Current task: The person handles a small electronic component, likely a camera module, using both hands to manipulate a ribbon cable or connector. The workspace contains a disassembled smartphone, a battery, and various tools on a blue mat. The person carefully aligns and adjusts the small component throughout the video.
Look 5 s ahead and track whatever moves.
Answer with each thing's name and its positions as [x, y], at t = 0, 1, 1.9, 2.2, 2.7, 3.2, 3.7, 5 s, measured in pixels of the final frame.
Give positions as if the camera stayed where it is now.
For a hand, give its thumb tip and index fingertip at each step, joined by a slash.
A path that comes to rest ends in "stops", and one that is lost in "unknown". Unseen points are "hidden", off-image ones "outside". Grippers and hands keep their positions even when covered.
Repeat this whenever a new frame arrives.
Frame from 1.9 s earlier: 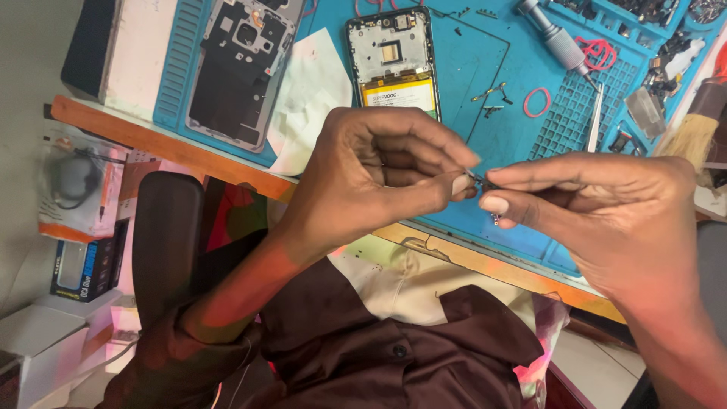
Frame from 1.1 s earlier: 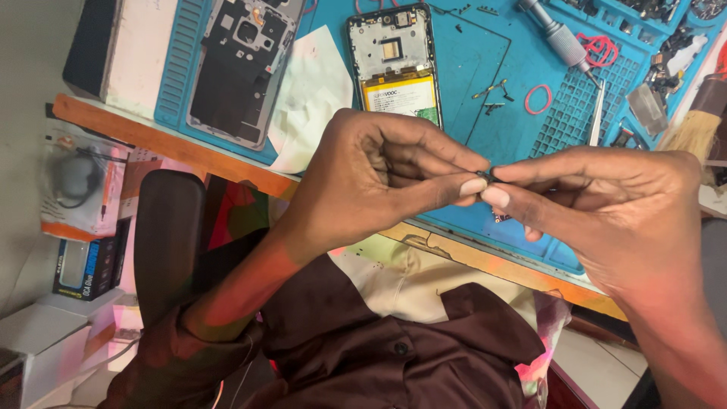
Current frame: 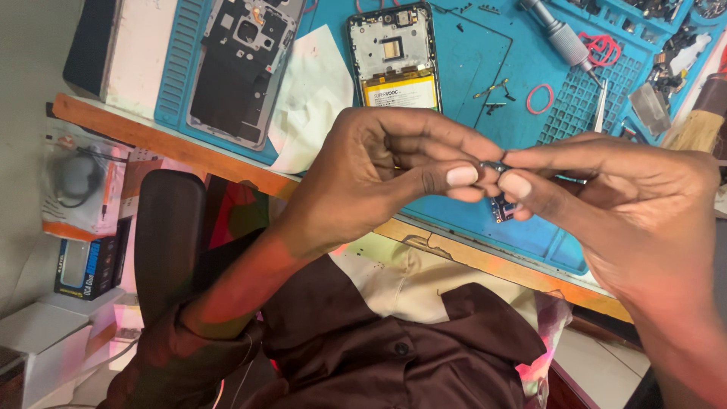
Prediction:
thin black flex cable: [494, 167] [494, 178] [498, 182] [501, 182] [502, 183] [504, 183] [511, 182] [494, 177]
left hand: [466, 172]/[485, 151] [468, 180]/[475, 157] [466, 185]/[471, 169] [467, 185]/[471, 169] [465, 187]/[471, 167] [465, 185]/[474, 166] [468, 182]/[478, 163] [467, 175]/[476, 157]
right hand: [519, 188]/[518, 154] [515, 197]/[517, 167] [514, 200]/[520, 167] [516, 202]/[523, 168] [521, 201]/[527, 171] [536, 198]/[526, 168] [554, 182]/[528, 165] [512, 189]/[507, 159]

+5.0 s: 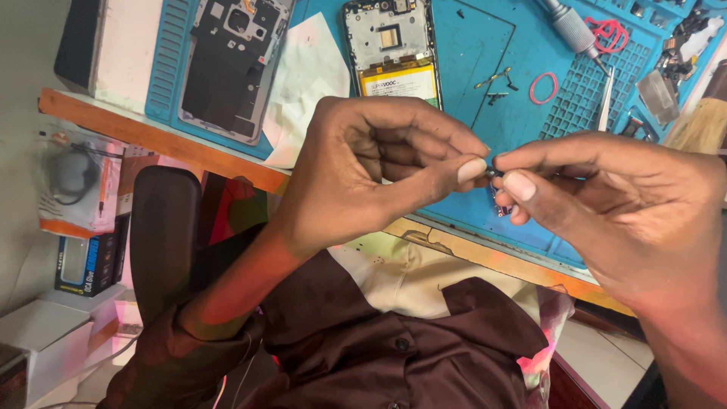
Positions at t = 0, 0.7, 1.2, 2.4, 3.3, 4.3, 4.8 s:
thin black flex cable: [494, 172] [492, 168] [487, 168] [490, 165] [499, 167] [504, 153] [503, 170]
left hand: [465, 169]/[475, 151] [471, 165]/[471, 155] [464, 167]/[468, 158] [457, 157]/[468, 144] [469, 144]/[483, 166] [464, 155]/[463, 148] [479, 177]/[484, 171]
right hand: [513, 183]/[508, 152] [513, 183]/[510, 154] [506, 178]/[497, 161] [518, 170]/[493, 161] [528, 172]/[513, 169] [531, 168]/[530, 144] [524, 177]/[519, 163]

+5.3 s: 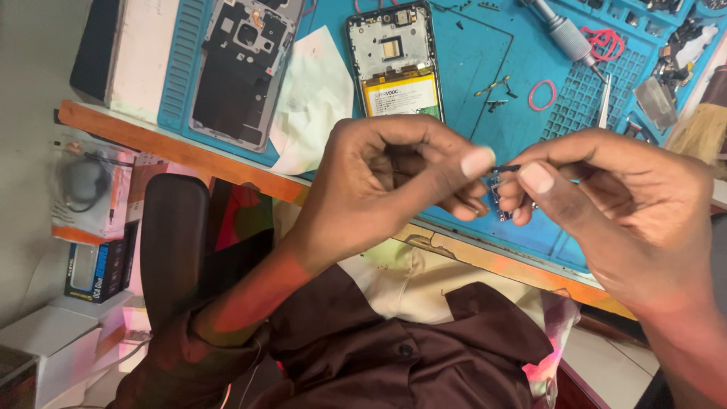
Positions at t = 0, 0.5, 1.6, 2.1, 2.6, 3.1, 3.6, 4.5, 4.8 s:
thin black flex cable: [505, 168] [493, 164] [490, 179] [490, 174] [492, 175] stops
narrow greenish button flex strip: hidden hidden [492, 183] [492, 178] [496, 181] [515, 149] [531, 122] [529, 195] [502, 183]
left hand: [475, 163]/[485, 167] [471, 169]/[488, 145] [468, 172]/[484, 163] [467, 168]/[481, 155] [477, 181]/[490, 157] [480, 188]/[496, 153] [476, 183]/[492, 162] [457, 165]/[479, 164] [460, 167]/[479, 166]
right hand: [534, 175]/[518, 166] [524, 187]/[541, 165] [505, 207]/[525, 187] [508, 185]/[528, 171] [516, 186]/[533, 171] [575, 178]/[580, 172] [555, 148]/[575, 130] [551, 206]/[569, 188] [524, 206]/[545, 179]

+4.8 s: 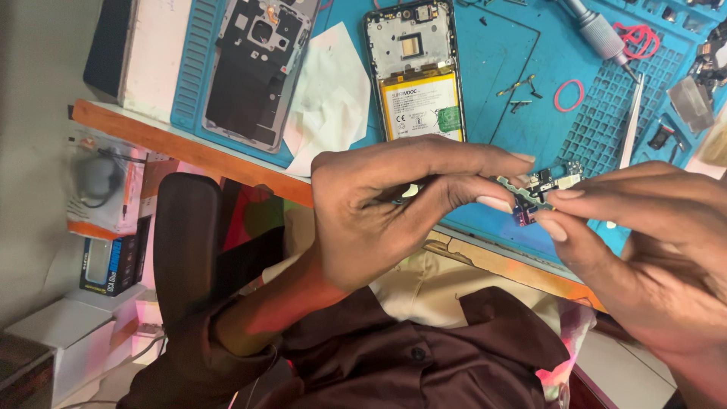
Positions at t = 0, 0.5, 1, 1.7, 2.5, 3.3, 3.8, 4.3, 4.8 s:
thin black flex cable: [509, 191] [512, 190] [510, 176] hidden hidden [541, 254] [526, 211] [500, 202] [511, 185]
narrow greenish button flex strip: [523, 193] [521, 193] [518, 180] hidden hidden [500, 140] stops
branched flex cable with blue tabs: [517, 86] [517, 86] [517, 86] [517, 86] [506, 151] [532, 259] [543, 199] [519, 196] [524, 183]
left hand: [478, 177]/[500, 176] [476, 174]/[499, 174] [478, 165]/[494, 158] [482, 170]/[496, 145] [489, 183]/[502, 137] [503, 238]/[519, 231] [492, 202]/[500, 184] [483, 194]/[508, 158] [498, 196]/[498, 168]
right hand: [544, 216]/[569, 189] [537, 210]/[561, 184] [673, 135]/[668, 133] [538, 111]/[551, 81] [542, 161]/[550, 147] [551, 216]/[551, 192] [580, 203]/[590, 180] [549, 200]/[567, 176] [547, 202]/[561, 169]

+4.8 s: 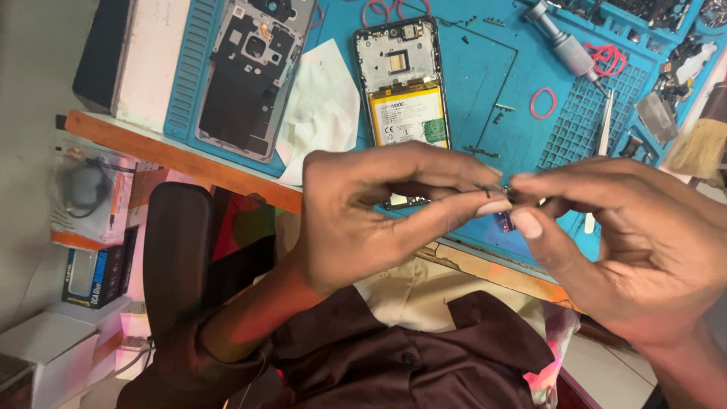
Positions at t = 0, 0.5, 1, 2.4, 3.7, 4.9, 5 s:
thin black flex cable: [493, 192] [498, 186] [500, 182] [487, 173] [496, 179] [507, 174] [507, 175]
branched flex cable with blue tabs: [504, 191] [496, 184] [493, 179] [483, 169] [488, 175] [498, 162] [499, 162]
left hand: [481, 203]/[480, 177] [478, 194]/[489, 162] [484, 195]/[485, 153] [484, 191]/[498, 134] [475, 195]/[479, 149] [482, 177]/[487, 130] [479, 180]/[486, 133]
right hand: [526, 207]/[538, 177] [531, 196]/[524, 178] [539, 192]/[524, 182] [524, 190]/[497, 195] [519, 193]/[533, 168] [521, 189]/[533, 161] [520, 191]/[530, 162]

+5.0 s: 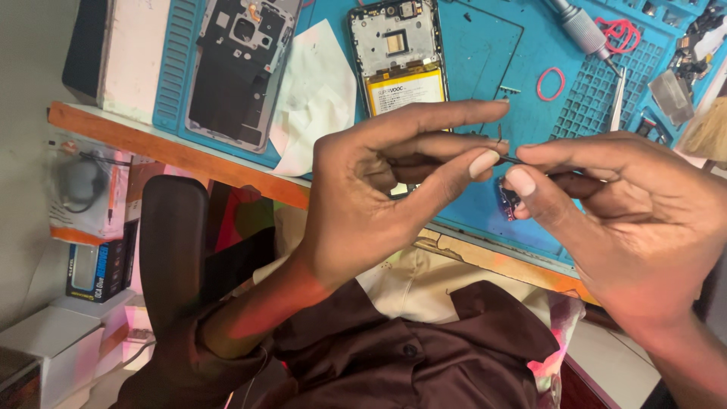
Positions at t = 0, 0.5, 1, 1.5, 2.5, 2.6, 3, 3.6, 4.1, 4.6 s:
thin black flex cable: [510, 159] [511, 164] [518, 170] [515, 176] [527, 212] [524, 216] [530, 230] [556, 257] [531, 235] [518, 200]
branched flex cable with blue tabs: [501, 145] [505, 149] [509, 153] [508, 166] [519, 223] [517, 226] [518, 242] [525, 264] [496, 240] [493, 217]
left hand: [480, 165]/[488, 114] [488, 169]/[492, 119] [486, 170]/[496, 117] [483, 180]/[505, 126] [491, 209]/[505, 192] [489, 214]/[504, 199] [483, 222]/[502, 208] [487, 219]/[503, 208] [488, 222]/[494, 208] [493, 203]/[493, 183]
right hand: [524, 176]/[535, 145] [528, 180]/[535, 156] [526, 182]/[525, 159] [532, 190]/[527, 166] [527, 214]/[557, 204] [521, 223]/[548, 209] [527, 248]/[548, 228] [561, 280]/[571, 245] [559, 268]/[561, 234] [538, 215]/[547, 189]

